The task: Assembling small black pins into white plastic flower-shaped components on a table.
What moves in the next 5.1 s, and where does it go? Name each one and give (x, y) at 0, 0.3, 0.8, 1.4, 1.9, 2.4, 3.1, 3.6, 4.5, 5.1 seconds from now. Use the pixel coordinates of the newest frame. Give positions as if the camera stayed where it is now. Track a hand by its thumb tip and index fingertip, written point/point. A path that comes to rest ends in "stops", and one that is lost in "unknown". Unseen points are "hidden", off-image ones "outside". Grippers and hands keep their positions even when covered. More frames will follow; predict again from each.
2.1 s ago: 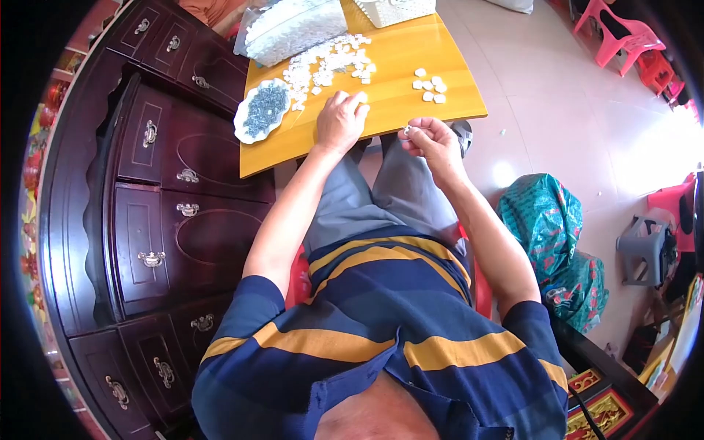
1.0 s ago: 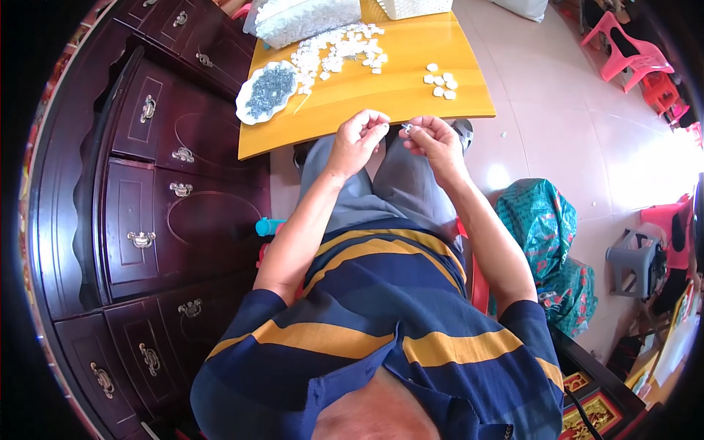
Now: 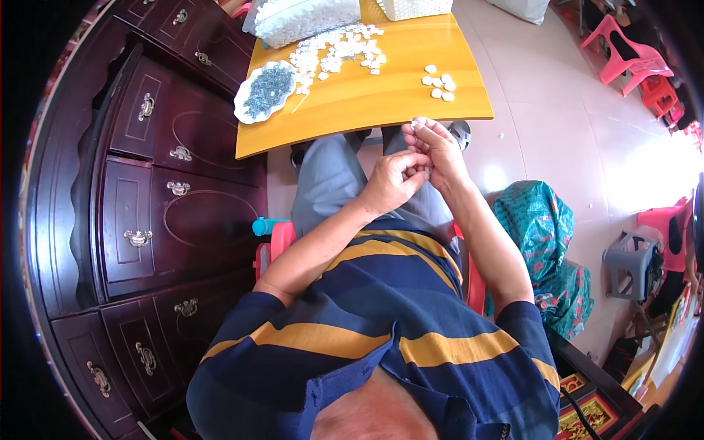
white plastic base piece with pins: (416, 123) (408, 125) (396, 136) (392, 140) (392, 142) (389, 143) (390, 141) (389, 143) (397, 136) (401, 132)
white plastic cover piece with hole: (426, 174) (409, 159) (381, 135) (381, 138) (382, 138) (386, 141) (390, 141) (389, 143) (397, 136) (401, 132)
left hand: (427, 172)/(429, 165) (422, 169)/(423, 163) (380, 141)/(381, 135) (378, 138)/(380, 132) (379, 139)/(380, 134) (382, 142)/(385, 137) (392, 149)/(393, 129) (393, 149)/(392, 133) (399, 137)/(403, 130) (405, 134)/(405, 126)
right hand: (418, 124)/(416, 121) (413, 126)/(411, 123) (402, 133)/(399, 128) (397, 139)/(394, 135) (396, 141)/(393, 137) (391, 143)/(387, 139) (397, 137)/(392, 140) (398, 137)/(390, 141) (406, 132)/(399, 138) (409, 128)/(401, 133)

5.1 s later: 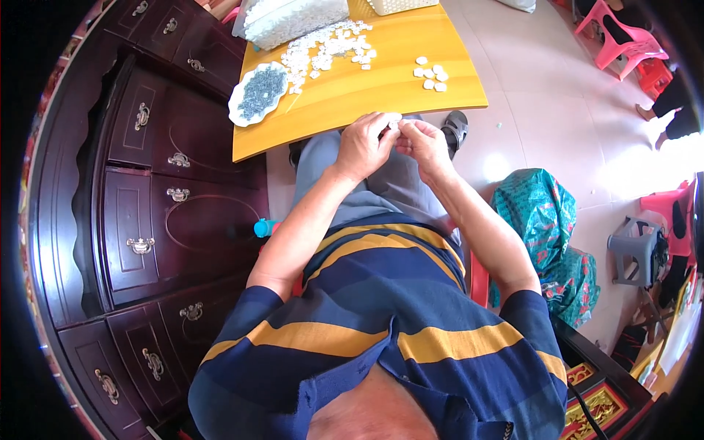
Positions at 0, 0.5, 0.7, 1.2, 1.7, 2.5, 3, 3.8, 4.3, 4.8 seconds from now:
white plastic base piece with pins: (394, 125) (397, 102) (399, 94) (401, 75) stops
left hand: (398, 127)/(398, 119) (412, 77)/(409, 79) (402, 72)/(403, 60) (348, 67)/(347, 55) (355, 98)/(350, 89) (359, 116)/(346, 99) (367, 111)/(348, 90) (359, 101)/(344, 87) (349, 100)/(346, 95) (349, 101)/(342, 96)
right hand: (402, 121)/(395, 127) (409, 120)/(402, 121) (409, 121)/(401, 123) (406, 124)/(397, 126) (401, 124)/(393, 125) (396, 127)/(388, 129) (376, 106)/(376, 107) (367, 84)/(369, 83) (361, 85)/(364, 79) (351, 86)/(354, 84)

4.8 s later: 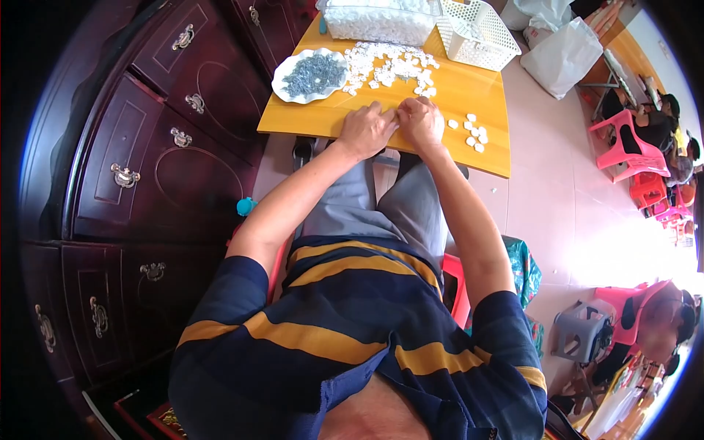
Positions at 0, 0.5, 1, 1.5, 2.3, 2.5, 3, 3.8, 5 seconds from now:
left hand: (395, 124)/(391, 116) (392, 124)/(390, 115) (393, 131)/(390, 119) (393, 134)/(394, 118) (390, 151)/(391, 144) (396, 153)/(393, 152) (394, 162)/(391, 165) (416, 195)/(412, 192) (420, 133)/(411, 100)
right hand: (400, 111)/(403, 110) (403, 108)/(405, 107) (397, 109)/(399, 108) (396, 110)/(399, 109) (420, 109)/(424, 108) (406, 111)/(413, 110) (408, 112)/(418, 113) (426, 194)/(423, 193) (428, 191)/(430, 192)

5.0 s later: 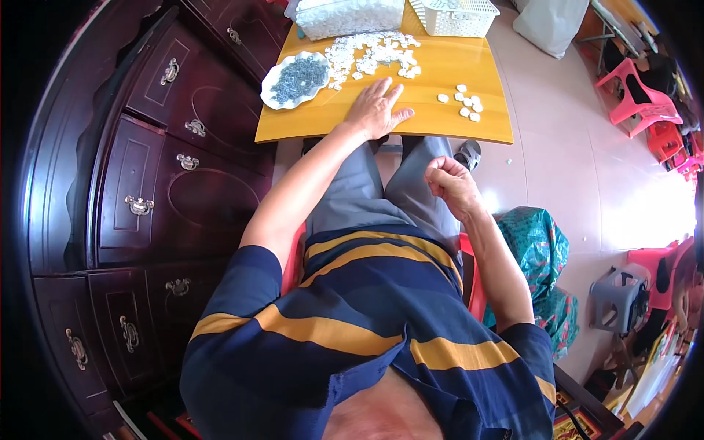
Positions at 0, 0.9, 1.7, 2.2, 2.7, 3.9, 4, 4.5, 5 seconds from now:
left hand: (413, 114)/(399, 84) (423, 170)/(426, 167) (418, 156)/(418, 156) (416, 158)/(415, 158) (417, 157)/(415, 158) (420, 157)/(416, 159) (421, 156)/(418, 156) (401, 86)/(404, 67) (389, 97)/(386, 97)
right hand: (428, 171)/(430, 171) (432, 165)/(433, 166) (430, 162)/(429, 160) (428, 164)/(426, 158) (427, 164)/(425, 159) (425, 163)/(424, 159) (428, 161)/(426, 158) (443, 157)/(442, 153) (440, 154)/(438, 151)

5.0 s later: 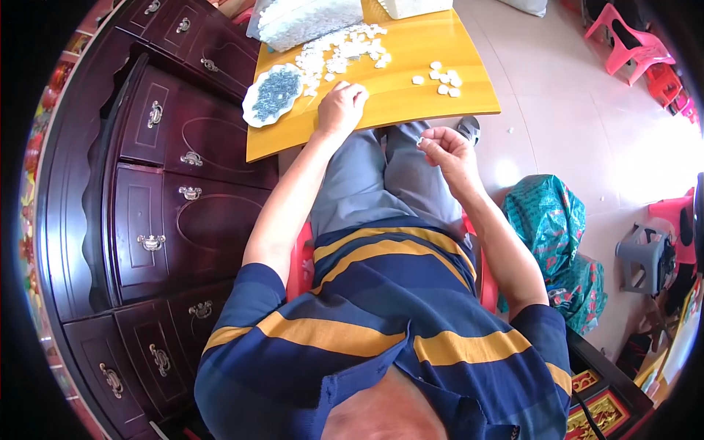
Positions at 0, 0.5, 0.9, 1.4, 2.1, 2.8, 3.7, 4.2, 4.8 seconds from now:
white plastic base piece with pins: (420, 141) (416, 144) (416, 144) (417, 144) (411, 148) (404, 159) stops
white plastic cover piece with hole: hidden (389, 130) (397, 141) (393, 146) (389, 152) (392, 152) (396, 154) (400, 158) (400, 160)
left hand: (365, 93)/(362, 93) (387, 131)/(390, 126) (396, 146)/(398, 137) (391, 150)/(393, 146) (385, 151)/(394, 151) (390, 154)/(392, 143) (395, 157)/(397, 148) (397, 159)/(400, 152) (408, 170)/(405, 148)
right hand: (424, 140)/(422, 137) (421, 143)/(419, 139) (421, 143)/(419, 138) (422, 142)/(419, 138) (416, 147)/(414, 143) (408, 159)/(404, 154) stops

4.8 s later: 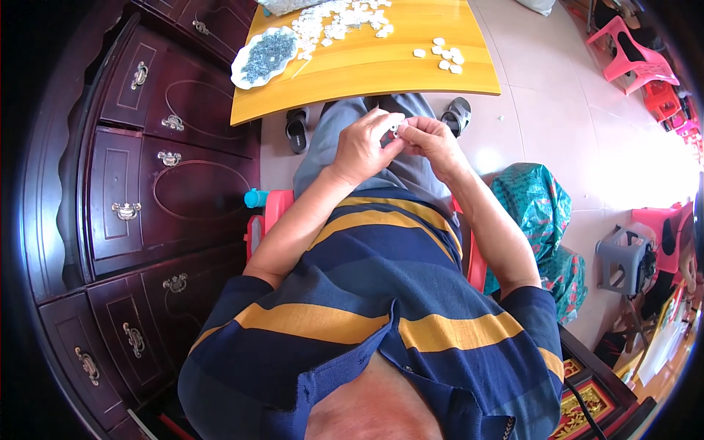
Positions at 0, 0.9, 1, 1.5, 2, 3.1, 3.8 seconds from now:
left hand: (403, 140)/(402, 117) (398, 138)/(398, 119) (397, 138)/(398, 119) (396, 141)/(397, 121) (393, 130)/(386, 131) (393, 128)/(391, 133) (392, 130)/(390, 120)

